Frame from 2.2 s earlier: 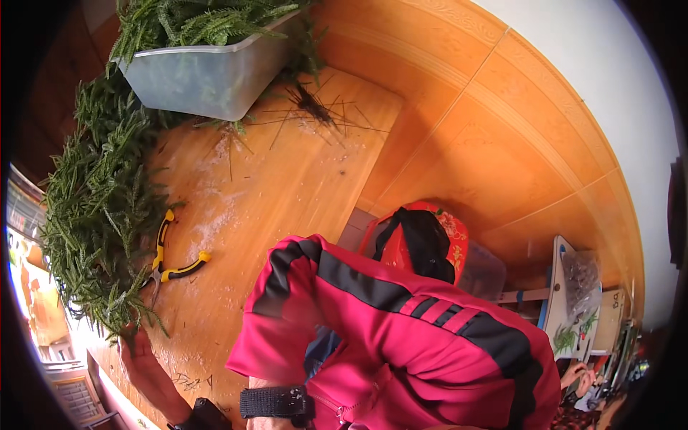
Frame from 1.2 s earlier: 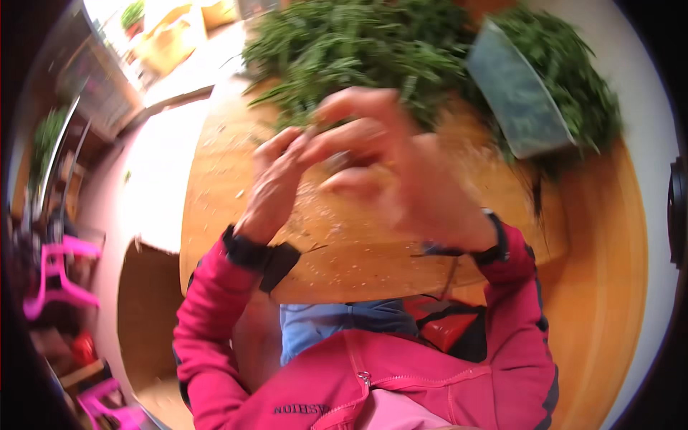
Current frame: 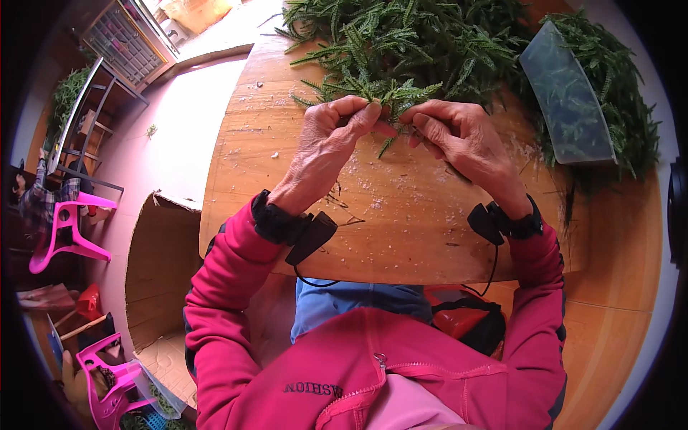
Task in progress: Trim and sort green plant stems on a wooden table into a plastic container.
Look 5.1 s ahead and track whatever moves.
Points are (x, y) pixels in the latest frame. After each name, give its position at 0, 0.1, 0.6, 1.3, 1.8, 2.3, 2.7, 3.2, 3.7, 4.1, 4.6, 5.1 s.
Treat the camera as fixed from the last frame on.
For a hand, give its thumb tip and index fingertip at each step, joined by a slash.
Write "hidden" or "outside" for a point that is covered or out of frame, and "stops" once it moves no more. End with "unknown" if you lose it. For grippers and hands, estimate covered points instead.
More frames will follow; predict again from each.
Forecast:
green fir sprig with pine cone: (391, 111) (392, 111) (399, 112) (401, 113) (405, 127) (404, 134) (406, 149) (412, 152) (411, 150) (406, 148) (410, 159) (407, 150)
left hand: (376, 108)/(386, 115) (376, 108)/(387, 113) (381, 106)/(395, 120) (386, 106)/(394, 119) (395, 119)/(391, 131) (400, 124)/(393, 129) (405, 131)/(395, 140) (410, 136)/(405, 148) (404, 140)/(403, 130) (393, 126)/(397, 124) (400, 137)/(401, 131) (393, 131)/(395, 126)
right hand: (418, 119)/(406, 119) (417, 115)/(405, 115) (419, 106)/(404, 112) (410, 104)/(411, 102) (421, 98)/(415, 92) (414, 118)/(408, 112) (417, 123)/(410, 119) (424, 128)/(424, 122) (423, 127)/(418, 130) (414, 119)/(406, 100) (417, 130)/(411, 113) (414, 130)/(411, 109)

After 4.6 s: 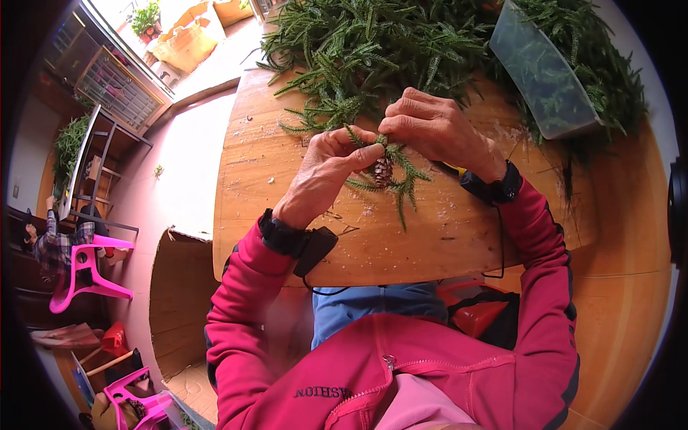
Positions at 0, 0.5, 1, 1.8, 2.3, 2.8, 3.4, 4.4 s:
green fir sprig with pine cone: (390, 164) (386, 157) (387, 160) (395, 164) (389, 172) (394, 176) (385, 176) (378, 185)
left hand: (377, 146)/(378, 140) (370, 142)/(372, 137) (378, 144)/(374, 139) (381, 157)/(375, 146) (368, 149)/(370, 143) (381, 154)/(377, 149) (369, 148)/(371, 145) (363, 156)/(368, 146)
right hand: (393, 136)/(383, 122) (389, 137)/(381, 118) (392, 138)/(384, 129) (394, 145)/(405, 153) (389, 144)/(381, 132) (389, 148)/(404, 148) (393, 142)/(390, 136) (400, 144)/(385, 138)

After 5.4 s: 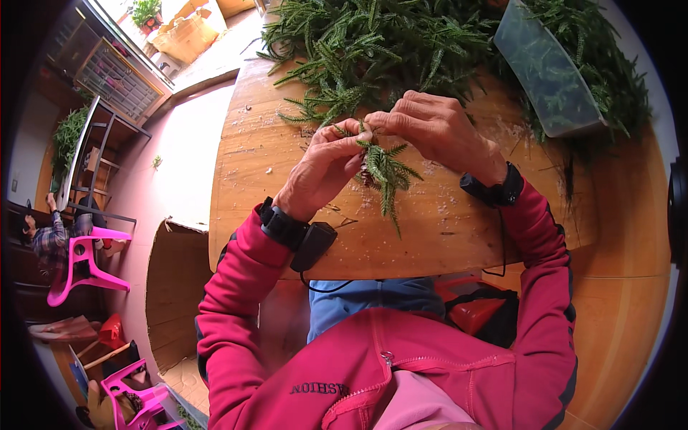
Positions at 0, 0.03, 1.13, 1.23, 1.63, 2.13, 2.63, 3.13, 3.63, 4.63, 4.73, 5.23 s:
yellow and black needle-nose pliers: (449, 162) (449, 161) (436, 140) (438, 137) (445, 115) (409, 120) (406, 131) (414, 120) (413, 118) (417, 129) (417, 132) (427, 108)
green fir sprig with pine cone: (380, 167) (380, 168) (375, 156) (369, 153) (368, 157) (366, 185) (363, 193) (364, 154) (368, 159) (365, 150) (366, 153) (368, 147)
left hand: (361, 136)/(365, 133) (360, 135)/(365, 133) (357, 126)/(358, 124) (353, 125)/(354, 124) (348, 128)/(352, 126) (353, 142)/(362, 146) (359, 151)/(367, 159) (354, 128)/(358, 132) (352, 130)/(358, 133) (359, 134)/(361, 136) (361, 135)/(362, 138) (348, 127)/(354, 132)
right hand: (391, 125)/(374, 116) (393, 127)/(376, 117) (455, 158)/(441, 122) (456, 156)/(443, 126) (456, 128)/(443, 104) (424, 116)/(396, 97) (414, 128)/(392, 114) (430, 141)/(416, 122) (428, 124)/(409, 103) (455, 142)/(434, 113) (454, 145)/(433, 120) (453, 118)/(428, 90)

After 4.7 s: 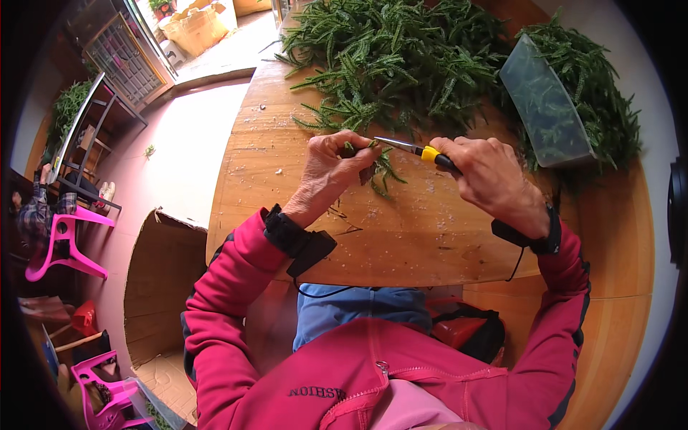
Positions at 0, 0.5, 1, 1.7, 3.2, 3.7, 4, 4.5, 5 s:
yellow and black needle-nose pliers: (425, 153) (438, 131) (424, 132) (424, 132) (425, 131) (422, 140) (418, 143) (422, 145) (435, 129)
left hand: (375, 148)/(376, 151) (366, 139)/(371, 144) (361, 139)/(360, 135) (356, 136)/(359, 137) (355, 140)/(357, 130) (355, 143)/(355, 129) (356, 144)/(356, 131) (356, 142)/(359, 130) (360, 142)/(364, 132)
right hand: (458, 168)/(441, 143) (459, 143)/(441, 115) (447, 134)/(426, 104) (446, 128)/(429, 99) (444, 148)/(429, 121) (443, 154)/(430, 116) (440, 157)/(429, 122) (447, 152)/(429, 124) (449, 140)/(435, 113)

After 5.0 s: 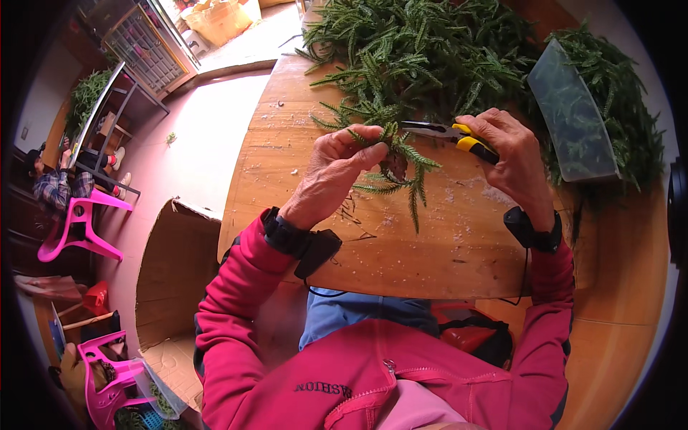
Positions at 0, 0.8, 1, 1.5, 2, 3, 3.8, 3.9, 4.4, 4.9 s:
yellow and black needle-nose pliers: (458, 135) (448, 150) (444, 152) (442, 158) (445, 165) (438, 151) (450, 126) (453, 127) (448, 134) (440, 151)
green fir sprig with pine cone: (399, 162) (396, 181) (396, 182) (392, 190) (397, 194) (384, 160) (387, 153) (384, 153) (390, 161) (391, 166)
left hand: (378, 146)/(384, 135) (386, 160)/(394, 151) (382, 158)/(389, 150) (382, 162)/(390, 150) (387, 164)/(395, 158) (368, 135)/(373, 133) (367, 134)/(373, 127) (366, 138)/(371, 128) (372, 141)/(374, 134) (377, 147)/(379, 139)
right hand: (472, 148)/(459, 119) (466, 153)/(451, 126) (464, 155)/(446, 128) (463, 160)/(442, 134) (465, 163)/(447, 142) (450, 157)/(448, 135) (455, 147)/(453, 121) (460, 147)/(456, 118) (461, 151)/(452, 123) (463, 160)/(448, 131)

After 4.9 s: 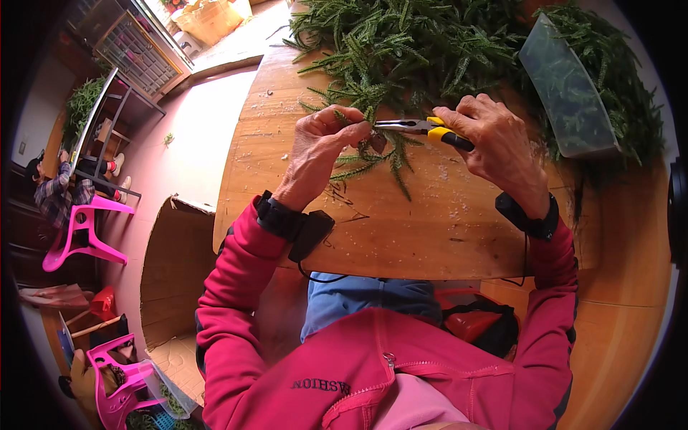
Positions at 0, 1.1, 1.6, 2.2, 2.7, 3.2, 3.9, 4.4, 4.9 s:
yellow and black needle-nose pliers: (431, 128) (432, 133) (434, 131) (451, 107) (424, 134) (425, 129) (410, 112) (414, 150) (418, 151)
green fir sprig with pine cone: (381, 145) (380, 145) (383, 149) (382, 152) (365, 133) (187, 211) hidden hidden hidden
left hand: (366, 127)/(367, 119) (367, 126)/(366, 121) (364, 125)/(368, 121) (365, 130)/(371, 125) (336, 112)/(345, 109) (160, 230)/(161, 219) (245, 157)/(256, 148) (469, 122)/(473, 121) (476, 104)/(488, 92)
right hand: (456, 137)/(438, 108) (450, 145)/(436, 118) (454, 133)/(438, 115) (468, 115)/(457, 94) (439, 153)/(436, 124) (438, 146)/(433, 113) (426, 139)/(427, 111) (429, 160)/(426, 134) (509, 82)/(505, 74)

